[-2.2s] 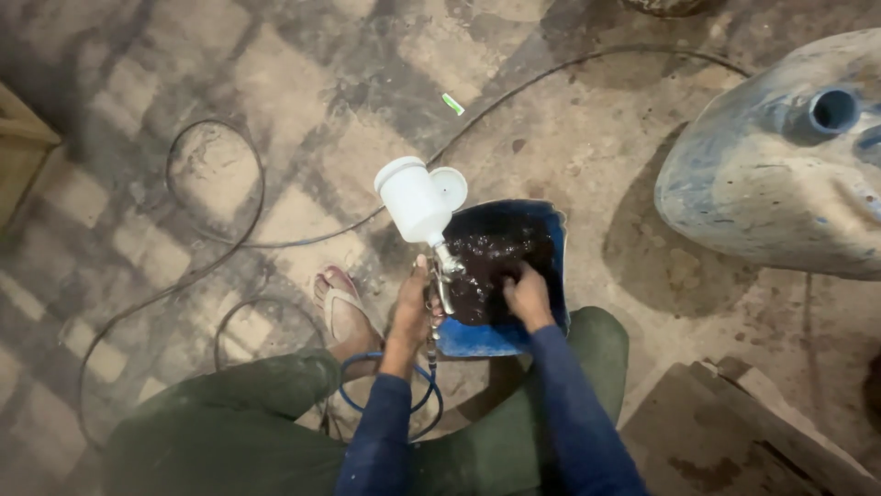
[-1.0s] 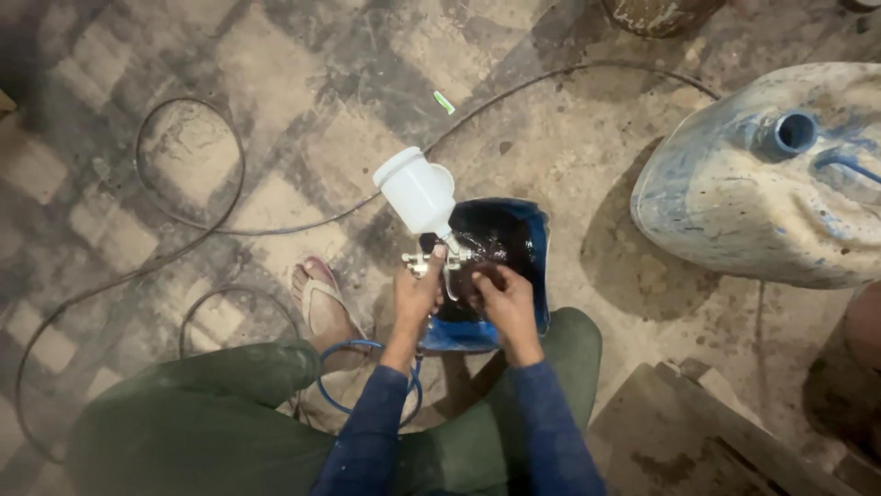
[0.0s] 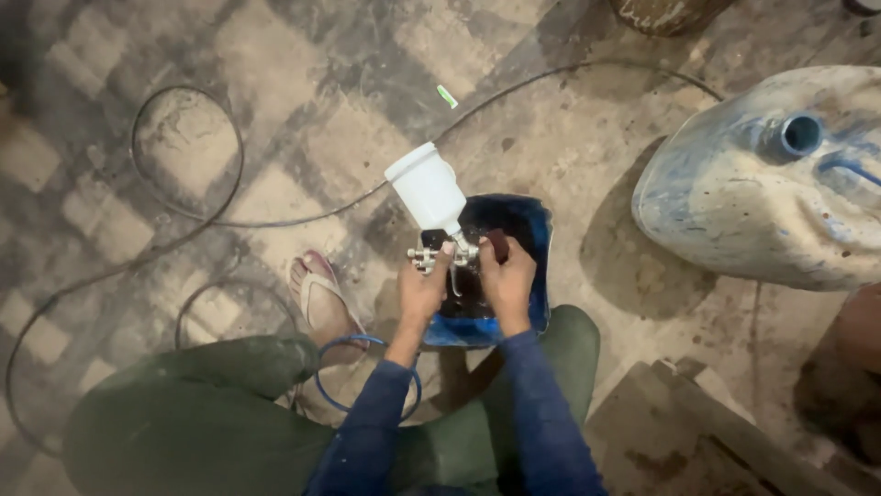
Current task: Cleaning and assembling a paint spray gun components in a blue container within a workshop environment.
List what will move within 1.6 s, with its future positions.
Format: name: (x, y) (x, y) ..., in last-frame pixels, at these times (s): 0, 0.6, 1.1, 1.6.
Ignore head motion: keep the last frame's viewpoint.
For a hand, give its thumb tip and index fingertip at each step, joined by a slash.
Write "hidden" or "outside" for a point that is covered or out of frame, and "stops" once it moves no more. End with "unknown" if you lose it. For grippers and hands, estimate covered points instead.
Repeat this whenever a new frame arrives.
small dark reddish scrubbing pad: (496, 245) (484, 273) (491, 234) (484, 274)
left hand: (450, 248)/(448, 274) (450, 245)/(448, 261) (460, 254)/(444, 254) (461, 252)/(437, 253)
right hand: (486, 241)/(490, 242) (479, 264)/(483, 261) (482, 238)/(485, 234) (483, 276)/(489, 257)

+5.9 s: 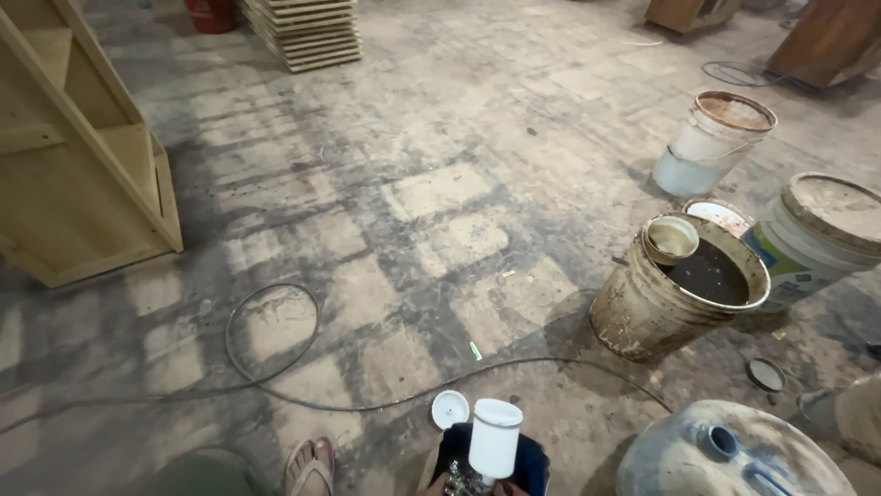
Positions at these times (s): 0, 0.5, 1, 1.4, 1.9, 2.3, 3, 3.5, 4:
paint spray gun with white cup and blue hose: hidden hidden (468, 438) outside outside outside outside outside outside

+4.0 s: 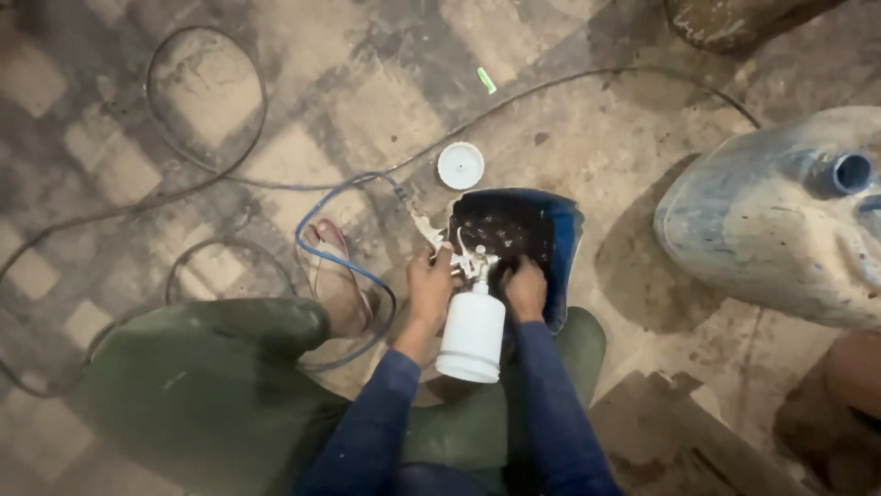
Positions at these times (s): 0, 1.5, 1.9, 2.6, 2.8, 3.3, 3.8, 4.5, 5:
paint spray gun with white cup and blue hose: (472, 292) (469, 292) (471, 299) (472, 295) (472, 293) (470, 290) (469, 291) (454, 305) (475, 266)
small dark reddish scrubbing pad: (509, 267) (497, 259) (481, 247) (494, 263) (508, 263) (514, 222) (488, 257) (521, 261) hidden
left hand: (448, 244)/(453, 245) (456, 242)/(442, 235) (459, 246)/(444, 234) (457, 247)/(442, 237) (457, 246)/(447, 240) (453, 248)/(449, 241) (451, 242)/(451, 239) (465, 266)/(457, 243) unknown
right hand: (510, 268)/(519, 258) (489, 259)/(493, 252) (473, 248)/(481, 241) (501, 250)/(498, 252) (502, 254)/(503, 255) (504, 226)/(522, 223) (478, 253)/(487, 245) (512, 254)/(513, 249) unknown

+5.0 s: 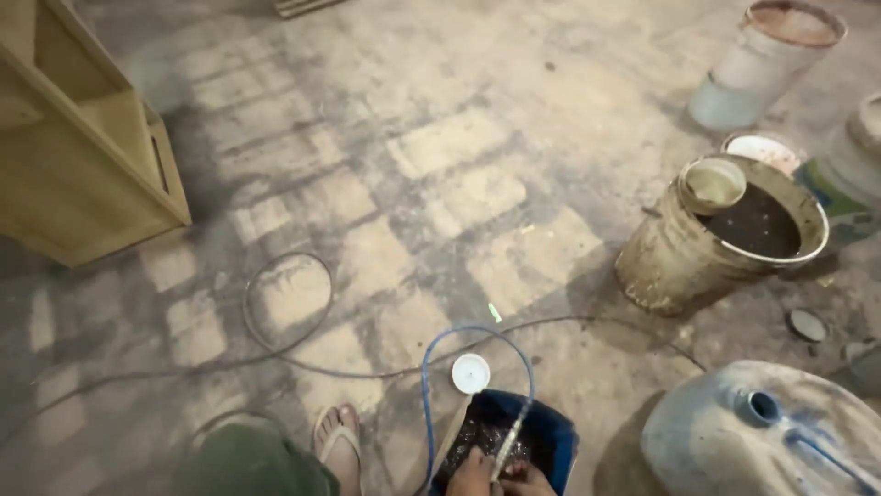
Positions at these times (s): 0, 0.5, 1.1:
paint spray gun with white cup and blue hose: outside (509, 490) outside

